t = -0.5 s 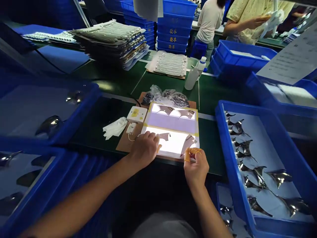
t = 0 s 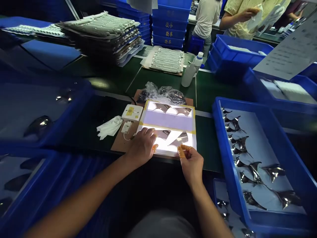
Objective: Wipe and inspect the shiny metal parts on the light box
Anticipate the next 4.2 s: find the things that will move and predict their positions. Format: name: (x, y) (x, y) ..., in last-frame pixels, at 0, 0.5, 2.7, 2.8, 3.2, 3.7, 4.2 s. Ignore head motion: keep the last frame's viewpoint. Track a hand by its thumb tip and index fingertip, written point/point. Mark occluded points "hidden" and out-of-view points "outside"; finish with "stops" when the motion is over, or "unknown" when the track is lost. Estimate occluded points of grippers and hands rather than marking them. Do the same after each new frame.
shiny curved metal part: (162, 134) (161, 131) (169, 130) (169, 130) (169, 130) (160, 130) (163, 134)
shiny curved metal part: (180, 139) (172, 143) (168, 143) (168, 143) (168, 143) (163, 147) (162, 146)
left hand: (155, 143)/(157, 139) (151, 136)/(152, 137) unknown
right hand: (179, 148)/(180, 148) (179, 141)/(180, 137) unknown

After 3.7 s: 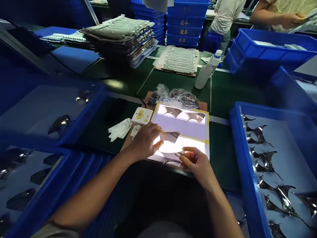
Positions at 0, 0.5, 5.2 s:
shiny curved metal part: (171, 157) (171, 156) (57, 127)
right hand: (180, 155)/(183, 149) (181, 152)/(183, 148) (289, 180)/(285, 184)

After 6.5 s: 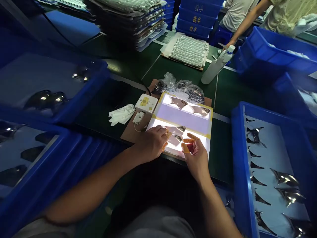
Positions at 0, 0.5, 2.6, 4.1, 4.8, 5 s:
shiny curved metal part: (176, 130) (175, 131) hidden (184, 131) (177, 134) (177, 134)
shiny curved metal part: (174, 140) (173, 141) (286, 147) (280, 147) stops
shiny curved metal part: hidden hidden (257, 212) (257, 212) (275, 226) (275, 232)
right hand: (182, 143)/(186, 135) (182, 131)/(183, 125) (294, 150)/(295, 148) (277, 205)/(273, 204) (297, 234)/(292, 230) (294, 235)/(288, 229)

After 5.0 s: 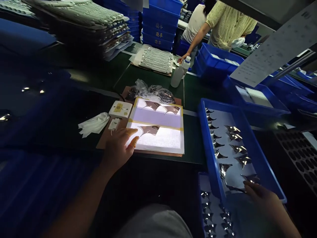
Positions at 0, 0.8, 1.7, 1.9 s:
shiny curved metal part: (237, 189) hidden (152, 140) (151, 140)
left hand: (136, 136)/(138, 131) (154, 146)/(153, 138) (144, 145)/(147, 140) (145, 145)/(146, 140)

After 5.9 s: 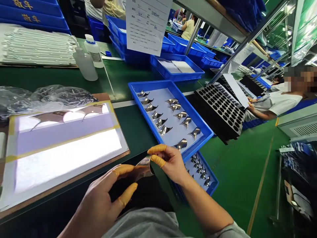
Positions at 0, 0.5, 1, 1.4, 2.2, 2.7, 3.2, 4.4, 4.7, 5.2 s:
shiny curved metal part: (143, 169) (60, 158) (62, 155) (62, 155) (62, 155) (62, 155) (62, 155) (62, 155) (62, 155) (48, 152)
shiny curved metal part: (165, 130) (165, 130) (165, 130) (167, 131) (70, 174) (62, 170) (59, 172) outside outside outside
shiny curved metal part: (160, 122) (160, 122) (160, 122) (160, 122) (160, 122) (161, 125) (116, 141) (53, 175) (44, 175) (33, 182)
left hand: (129, 187)/(135, 168) (33, 173)/(42, 165) (19, 185)/(17, 173) outside (61, 183)/(65, 172) (51, 182)/(47, 170) (40, 187)/(47, 179) outside outside outside

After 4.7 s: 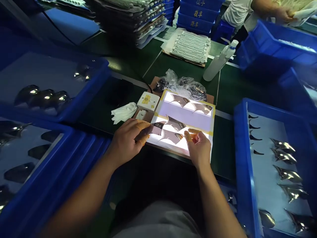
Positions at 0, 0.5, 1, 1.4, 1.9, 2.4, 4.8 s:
shiny curved metal part: (157, 128) (155, 127) (154, 126) (154, 126) (157, 128) (171, 124) hidden
shiny curved metal part: (173, 137) (168, 137) (168, 137) (168, 137) (168, 138) (173, 152) (209, 171)
left hand: (148, 134)/(151, 126) (147, 133)/(151, 125) (146, 132)/(149, 124) (145, 132)/(148, 125) (148, 134)/(152, 126) (163, 127)/(168, 124) (188, 180)/(187, 152)
right hand: (183, 131)/(186, 132) (179, 123)/(183, 122) (179, 129)/(181, 126) (183, 133)/(185, 131) (176, 131)/(177, 134) (180, 142)/(179, 147) (225, 165)/(223, 158)

